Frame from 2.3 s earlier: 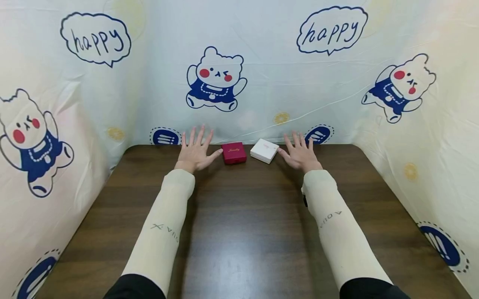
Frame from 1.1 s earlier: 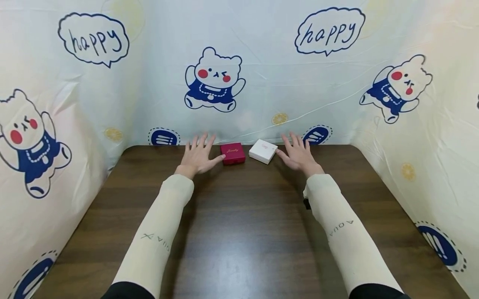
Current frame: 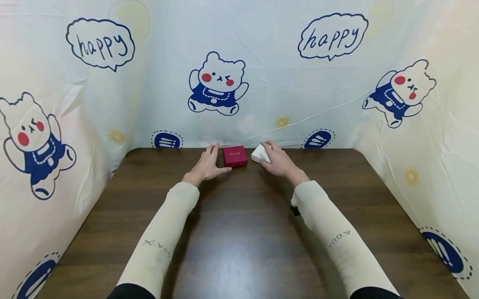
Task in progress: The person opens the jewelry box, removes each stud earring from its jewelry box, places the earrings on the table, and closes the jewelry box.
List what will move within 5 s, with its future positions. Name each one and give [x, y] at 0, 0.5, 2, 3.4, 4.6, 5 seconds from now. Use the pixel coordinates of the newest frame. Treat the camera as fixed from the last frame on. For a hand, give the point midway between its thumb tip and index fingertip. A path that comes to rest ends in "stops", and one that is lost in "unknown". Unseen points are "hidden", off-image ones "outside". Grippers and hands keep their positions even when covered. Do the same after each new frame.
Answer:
red jewelry box lid with gold lettering: [235, 154] [235, 154] [234, 157] [236, 158] [242, 168] [246, 174]
red jewelry box base with black insert: [236, 164] [236, 164] [235, 166] [237, 167] [242, 179] [246, 185]
left hand: [217, 156] [219, 158] [226, 161] [225, 163] [229, 172] [232, 177]
right hand: [254, 151] [242, 156] [232, 161] [236, 160] [242, 169] [245, 176]

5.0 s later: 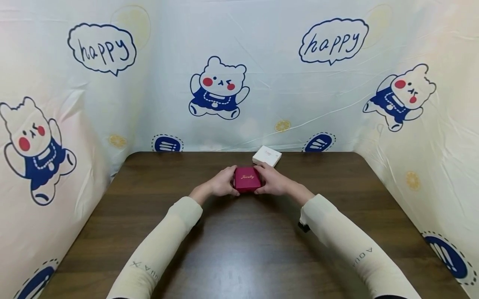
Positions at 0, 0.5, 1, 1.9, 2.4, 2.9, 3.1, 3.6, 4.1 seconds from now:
red jewelry box lid with gold lettering: [247, 178] [249, 185] stops
red jewelry box base with black insert: [248, 189] [249, 196] stops
left hand: [233, 181] [235, 189] stops
right hand: [246, 179] [249, 186] [249, 190] [240, 191] stops

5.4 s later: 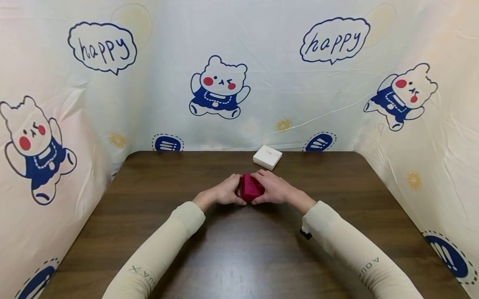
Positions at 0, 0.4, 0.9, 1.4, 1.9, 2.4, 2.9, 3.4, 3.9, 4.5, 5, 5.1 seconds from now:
red jewelry box lid with gold lettering: [253, 186] [254, 186] [257, 185] [262, 186] [265, 186] [268, 186] [272, 184] [280, 184] [288, 182] [295, 182] stops
right hand: [244, 189] [245, 189] [247, 189] [252, 188] [256, 187] [261, 186] [266, 186] [273, 184] [281, 182] [287, 181] stops

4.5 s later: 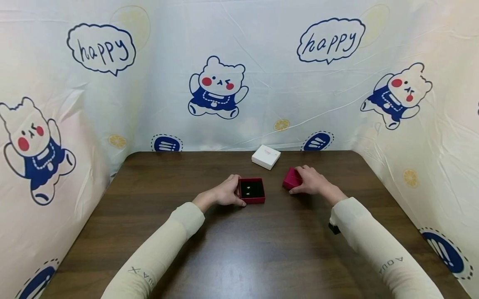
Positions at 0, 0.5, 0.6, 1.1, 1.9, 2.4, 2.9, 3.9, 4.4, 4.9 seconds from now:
right hand: [286, 181] [288, 181] [288, 181] [287, 181] [275, 183] [259, 182] [250, 186] [243, 188] stops

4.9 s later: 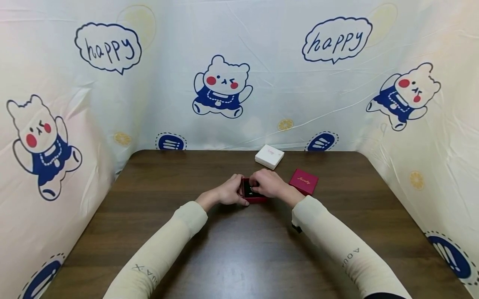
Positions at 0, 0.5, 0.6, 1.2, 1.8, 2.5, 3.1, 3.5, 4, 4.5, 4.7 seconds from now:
small stud earring: [251, 186] [252, 186] [253, 187] [254, 186] [257, 185] [261, 186] [266, 187] [267, 188] [267, 189] [264, 191] [261, 195]
right hand: [245, 189] [246, 188] [246, 188] [247, 188] [250, 187] [254, 188] [260, 189] [261, 191] [261, 192] [257, 194] [255, 197]

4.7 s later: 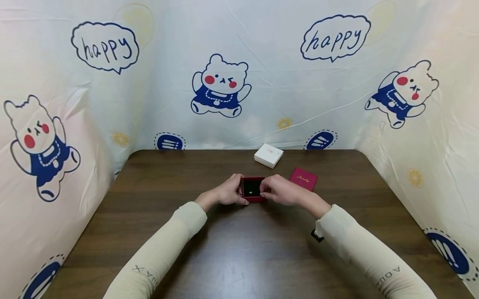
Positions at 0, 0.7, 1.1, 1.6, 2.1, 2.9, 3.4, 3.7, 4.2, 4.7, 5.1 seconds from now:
small stud earring: [260, 194] [255, 210] [255, 214] stops
right hand: [254, 196] [249, 212] [249, 216] [249, 217] [248, 215] [250, 195] [247, 192] stops

